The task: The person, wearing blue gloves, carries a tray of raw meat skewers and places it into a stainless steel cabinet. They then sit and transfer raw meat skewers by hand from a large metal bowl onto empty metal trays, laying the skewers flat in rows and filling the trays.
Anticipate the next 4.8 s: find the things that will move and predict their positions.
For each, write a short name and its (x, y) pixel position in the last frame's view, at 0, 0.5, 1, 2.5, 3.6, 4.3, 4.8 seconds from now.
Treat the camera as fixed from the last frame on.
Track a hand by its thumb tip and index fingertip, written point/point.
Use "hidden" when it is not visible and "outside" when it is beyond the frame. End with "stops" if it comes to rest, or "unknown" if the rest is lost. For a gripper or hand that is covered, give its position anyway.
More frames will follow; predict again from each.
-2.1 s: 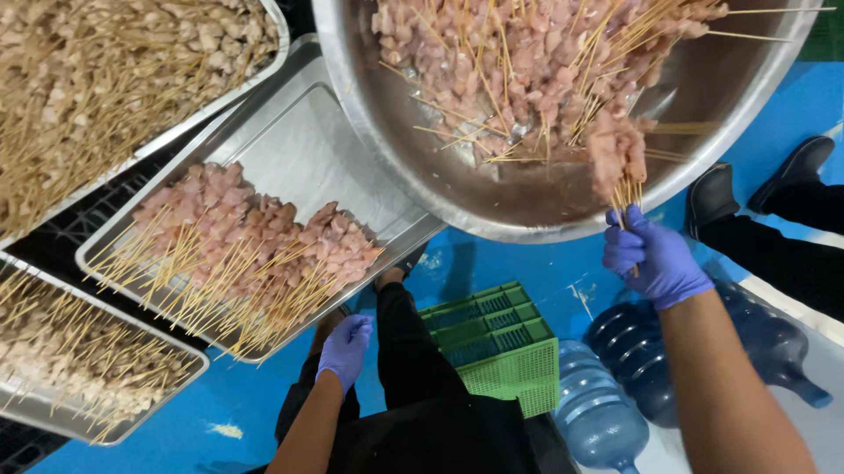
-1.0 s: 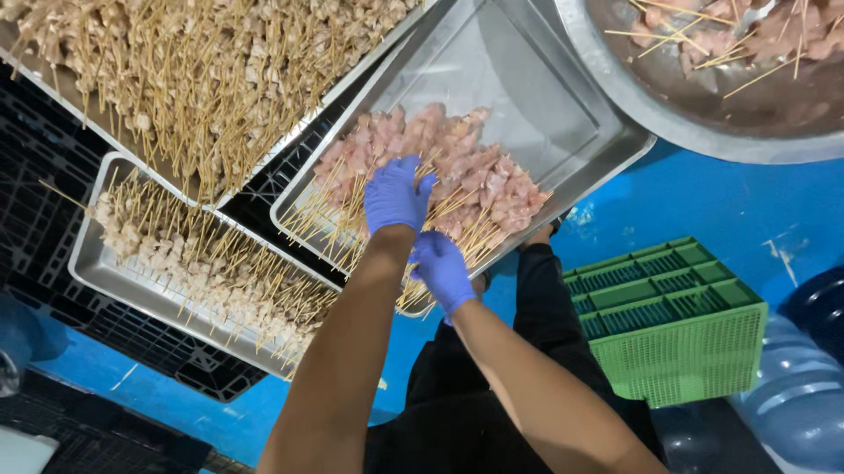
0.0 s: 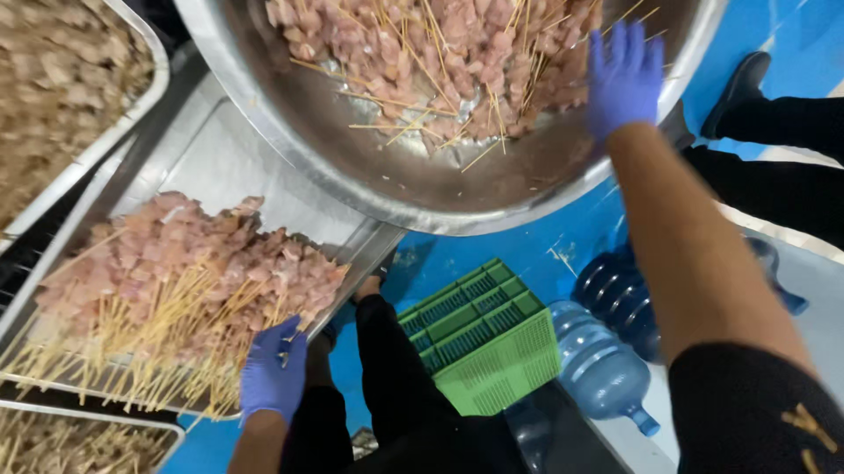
bunch of raw meat skewers: hidden (573, 106) (406, 252) (145, 225) (145, 225) hidden hidden
bunch of raw meat skewers: hidden hidden hidden hidden (574, 136) (316, 326) (309, 298)
left hand: (303, 339)/(297, 323) (352, 343)/(347, 328) (282, 338)/(292, 325) (127, 236)/(91, 224) (321, 344)/(324, 333) (293, 347)/(307, 344) (271, 287)/(275, 287)
right hand: (594, 86)/(593, 23) (610, 110)/(625, 104) (429, 307)/(419, 316) outside (614, 189)/(627, 206) (315, 403)/(302, 405) (303, 353)/(293, 367)

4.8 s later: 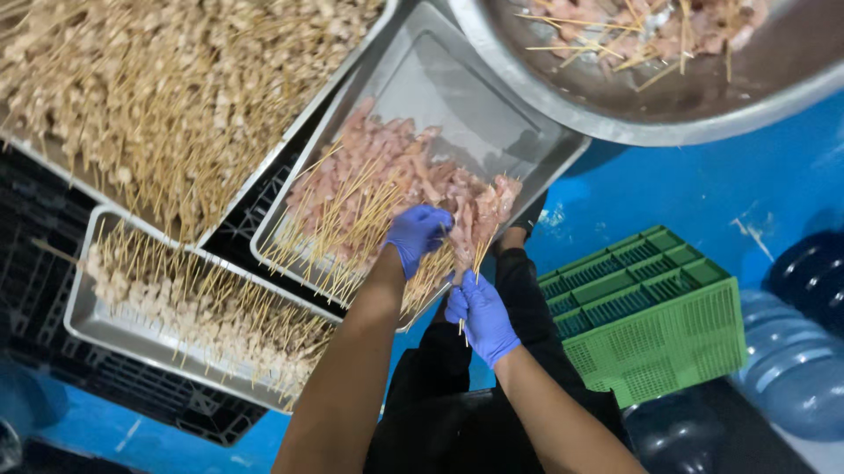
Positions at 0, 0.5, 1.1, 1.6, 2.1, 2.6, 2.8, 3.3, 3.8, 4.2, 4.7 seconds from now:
bunch of raw meat skewers: (477, 224) (480, 196) (485, 186) stops
bunch of raw meat skewers: hidden hidden hidden hidden hidden (696, 26) (710, 22) (655, 130) (446, 185) (451, 174) (451, 174)
left hand: (444, 214)/(447, 215) (437, 220)/(430, 210) (457, 239)/(443, 229) (475, 252)/(462, 238) (487, 257)/(480, 250) (498, 248)/(486, 250) (490, 252)/(477, 250) (438, 256)/(427, 232) (401, 234)/(400, 221) (427, 219)/(414, 213) (432, 231)/(420, 221)
right hand: (470, 274)/(460, 286) (462, 227)/(450, 227) (452, 274)/(458, 274) (685, 55)/(743, 35) (674, 44)/(693, 35) (666, 56)/(682, 50) (706, 59)/(706, 79) (617, 210)/(606, 211) (427, 219)/(414, 214) (444, 219)/(440, 215) (645, 73)/(659, 33)

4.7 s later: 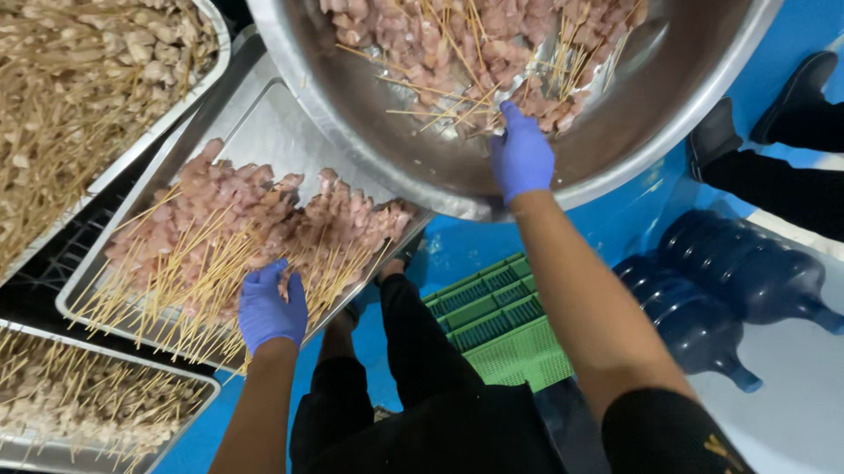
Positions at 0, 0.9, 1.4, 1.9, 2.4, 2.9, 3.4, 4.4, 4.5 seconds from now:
bunch of raw meat skewers: hidden (521, 116) (580, 145) (303, 199) (314, 207) hidden hidden hidden hidden
left hand: (298, 276)/(284, 265) (349, 287)/(341, 281) (321, 292)/(323, 284) (209, 265)/(229, 252) (287, 265)/(276, 238) (268, 276)/(252, 263) (305, 303)/(275, 294) (337, 287)/(323, 273) (349, 286)/(338, 273)
right hand: (493, 142)/(503, 109) (505, 145)/(499, 145) (614, 156)/(600, 169) (272, 259)/(265, 250) (330, 313)/(325, 298) (559, 92)/(587, 85) (574, 80)/(582, 97) (652, 11)/(646, 17) (647, 41)/(641, 55)

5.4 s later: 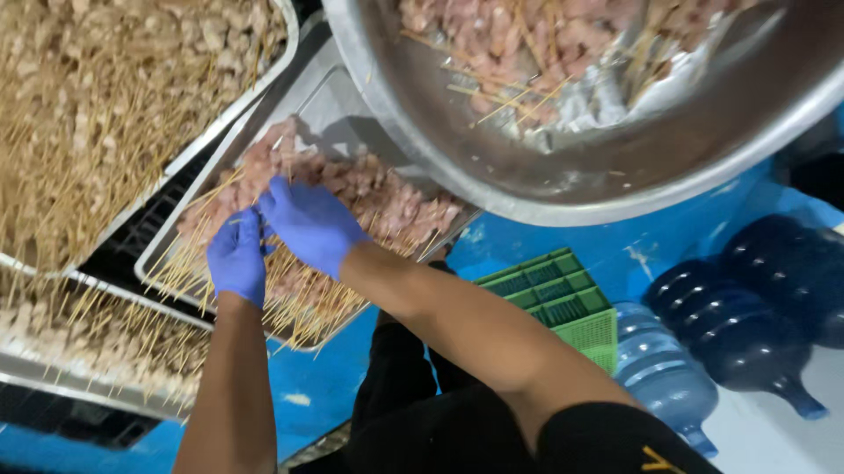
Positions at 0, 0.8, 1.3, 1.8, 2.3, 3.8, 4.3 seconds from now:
bunch of raw meat skewers: hidden hidden outside (541, 24) (386, 220) hidden hidden
left hand: (249, 213)/(262, 208) (329, 217)/(322, 221) (323, 212)/(313, 214) (290, 213)/(288, 206) (283, 198)/(283, 197) (245, 207)/(205, 194) (408, 294)/(400, 283)
right hand: (283, 216)/(276, 205) outside outside unknown

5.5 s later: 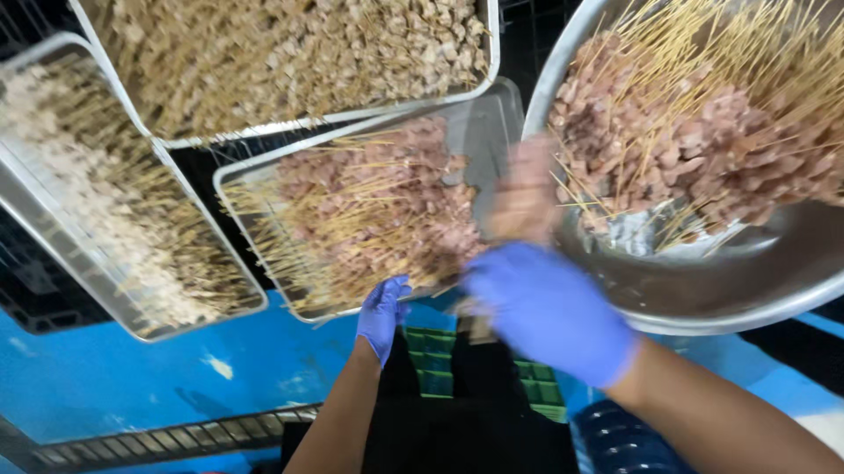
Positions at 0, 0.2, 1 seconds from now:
bunch of raw meat skewers: (522, 204) (422, 174) (425, 151)
left hand: (392, 283)/(403, 278) (339, 227)/(359, 221) (387, 164)/(388, 142)
right hand: (486, 309)/(477, 282) (386, 259)/(379, 250) (386, 184)/(386, 181)

